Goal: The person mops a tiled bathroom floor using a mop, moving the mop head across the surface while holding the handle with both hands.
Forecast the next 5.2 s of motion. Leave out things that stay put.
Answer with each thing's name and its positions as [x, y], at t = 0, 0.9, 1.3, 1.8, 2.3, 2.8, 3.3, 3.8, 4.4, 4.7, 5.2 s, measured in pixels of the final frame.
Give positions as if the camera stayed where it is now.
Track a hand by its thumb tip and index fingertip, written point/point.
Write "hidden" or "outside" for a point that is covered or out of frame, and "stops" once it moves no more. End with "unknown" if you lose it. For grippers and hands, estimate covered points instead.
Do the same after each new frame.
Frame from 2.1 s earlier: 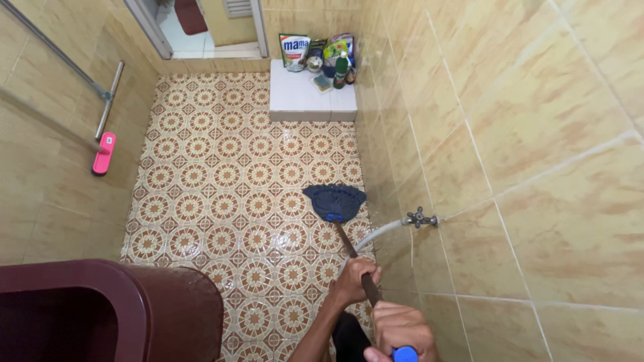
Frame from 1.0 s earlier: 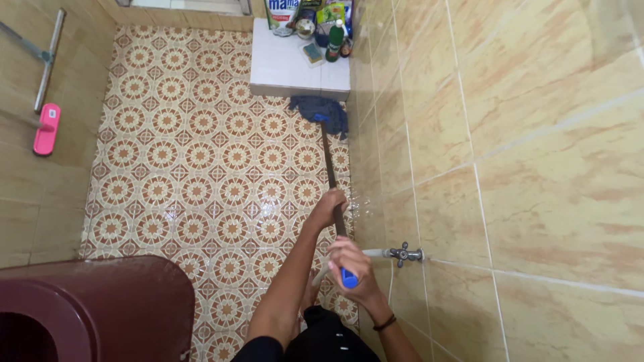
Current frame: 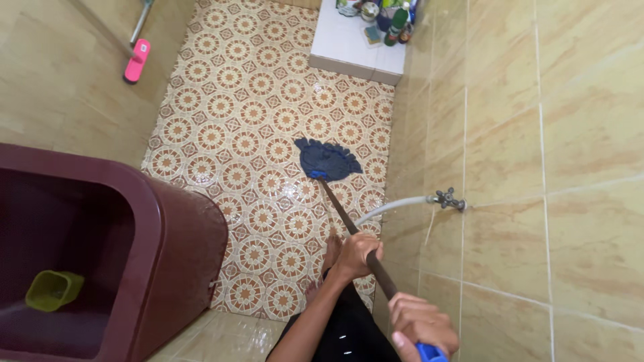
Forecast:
mop with dark handle and blue head: [347, 221] [313, 151] [303, 157] [273, 210] [252, 157] [257, 150] [242, 182] [228, 173] [238, 48] [244, 23] outside
left hand: [382, 246]/[372, 255] [334, 204]/[335, 184] [328, 189]/[322, 186] [321, 229]/[311, 238] [293, 186]/[286, 195] [288, 192]/[283, 192] [304, 211]/[293, 223] [282, 204]/[270, 210] [275, 97]/[264, 92] [291, 75]/[286, 84] [287, 44]/[283, 49]
right hand: [393, 335]/[409, 342] [326, 211]/[328, 215] [314, 240]/[320, 247] [267, 309]/[290, 316] [243, 229]/[253, 238] [258, 221]/[265, 226] [252, 276]/[263, 276] [228, 263]/[263, 272] [238, 102]/[254, 112] [264, 57]/[286, 65] [256, 0]/[272, 7]

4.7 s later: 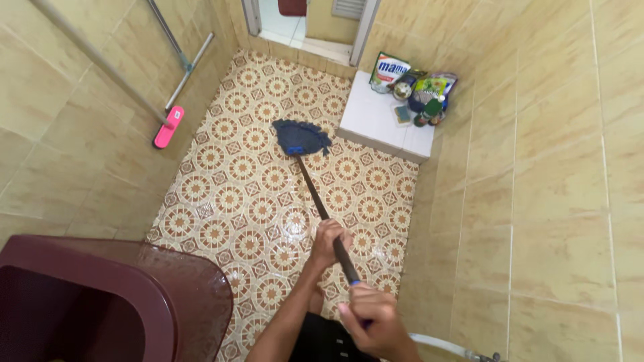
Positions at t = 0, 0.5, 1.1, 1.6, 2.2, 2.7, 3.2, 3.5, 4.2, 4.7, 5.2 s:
mop with dark handle and blue head: [318, 203] [323, 180] [285, 121] [262, 125] [249, 233] [221, 152] [216, 119] [221, 142] [223, 311] [217, 226] [195, 112]
left hand: [348, 238]/[341, 246] [353, 213]/[347, 219] [309, 167]/[301, 165] [299, 163]/[291, 167] [302, 251]/[291, 267] [267, 188]/[258, 198] [242, 171]/[235, 157] [242, 193]/[238, 181] [285, 328]/[265, 338] [268, 244]/[257, 260] [233, 149]/[227, 143]
right hand: [343, 307]/[365, 326] [350, 252]/[367, 273] [283, 194]/[292, 205] [266, 180]/[280, 193] [263, 322]/[287, 342] [202, 220]/[215, 238] [190, 179]/[202, 190] [202, 218]/[209, 228] outside [204, 339]/[231, 345] [184, 164]/[189, 176]

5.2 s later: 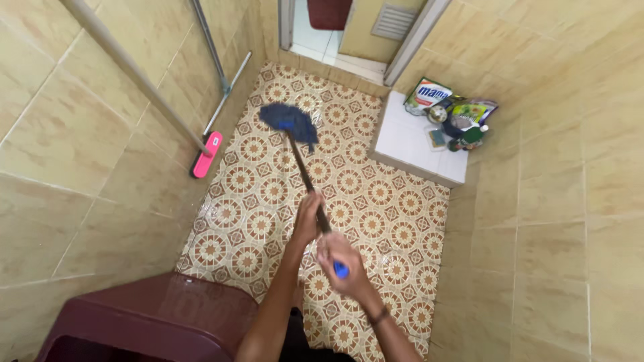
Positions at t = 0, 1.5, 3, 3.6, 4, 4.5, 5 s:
mop with dark handle and blue head: [306, 179] [379, 327] [421, 121] [380, 42] [341, 59] [378, 2] [417, 2]
left hand: [330, 210]/[325, 203] [398, 314]/[387, 330] [430, 144]/[428, 150] [389, 81]/[386, 88] [358, 94]/[357, 94] [387, 35]/[396, 37] [414, 27]/[422, 34]
right hand: [321, 252]/[329, 266] outside [533, 149]/[538, 153] [459, 45]/[482, 39] [407, 66]/[415, 66] outside outside

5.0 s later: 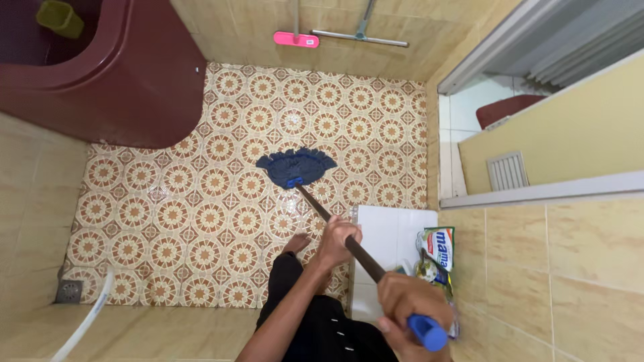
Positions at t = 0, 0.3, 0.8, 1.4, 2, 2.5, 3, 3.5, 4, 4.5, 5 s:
mop with dark handle and blue head: [324, 213] [285, 176] [255, 146] [271, 207] [244, 206] [202, 147] [273, 179] [333, 247] [255, 205] [151, 197] [214, 170]
left hand: [359, 232]/[351, 245] [318, 203]/[314, 213] [284, 181]/[278, 177] [323, 218]/[320, 230] [297, 219]/[291, 228] [249, 175]/[242, 174] [322, 195]/[321, 196] [373, 227]/[376, 243] [300, 202]/[301, 205] [205, 200]/[191, 194] [259, 151]/[258, 160]
right hand: [375, 316]/[403, 325] [325, 299]/[334, 287] [278, 233]/[277, 226] [356, 297]/[362, 295] [274, 323]/[291, 330] [220, 208]/[224, 217] [359, 239]/[365, 253] [495, 280]/[502, 286] [356, 190]/[369, 211] [204, 196]/[215, 200] [290, 146]/[306, 134]

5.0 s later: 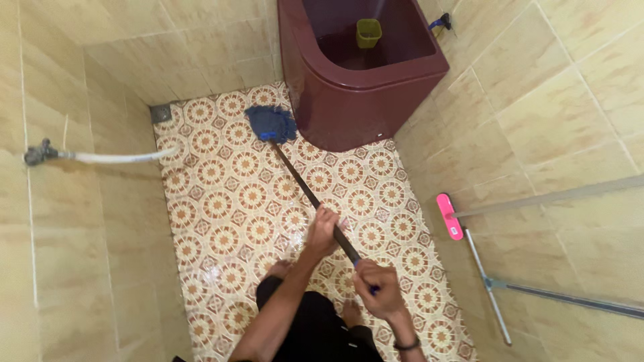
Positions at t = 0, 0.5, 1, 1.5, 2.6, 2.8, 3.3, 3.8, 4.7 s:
mop with dark handle and blue head: [309, 194] [363, 286] [275, 213] [231, 158] [326, 347] [306, 316] [195, 198] [163, 185] [288, 269]
left hand: [345, 223]/[337, 225] [396, 291]/[385, 304] [310, 227]/[304, 234] [273, 227]/[255, 206] [371, 326]/[365, 342] [350, 298]/[348, 315] [260, 254]/[232, 239] [207, 273]/[189, 261] [337, 258]/[333, 271]
right hand: [354, 274]/[372, 289] outside [296, 298]/[314, 312] [255, 198]/[267, 203] outside outside [233, 240]/[250, 254] [204, 232]/[219, 240] outside

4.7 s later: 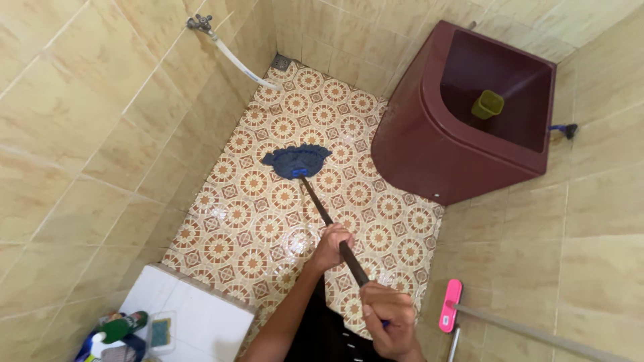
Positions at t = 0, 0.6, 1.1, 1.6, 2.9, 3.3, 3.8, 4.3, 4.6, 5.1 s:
mop with dark handle and blue head: [323, 213] [329, 112] [356, 85] [453, 104] outside [448, 14] [499, 64] [388, 61] [362, 65] [415, 67]
left hand: [353, 241]/[343, 248] [359, 155]/[345, 131] [376, 155]/[352, 140] [461, 130]/[457, 129] [392, 21]/[387, 15] [446, 42]/[448, 36] [496, 86]/[496, 97] [402, 86]/[403, 93] [381, 93]/[378, 91] [437, 87]/[438, 91]
right hand: [362, 305]/[377, 324] [368, 157]/[381, 164] [374, 128]/[385, 131] [539, 134]/[562, 132] [422, 15]/[426, 15] [504, 39]/[505, 38] [600, 73]/[602, 74] [449, 86]/[451, 88] [412, 93]/[420, 94] [501, 81]/[510, 80]

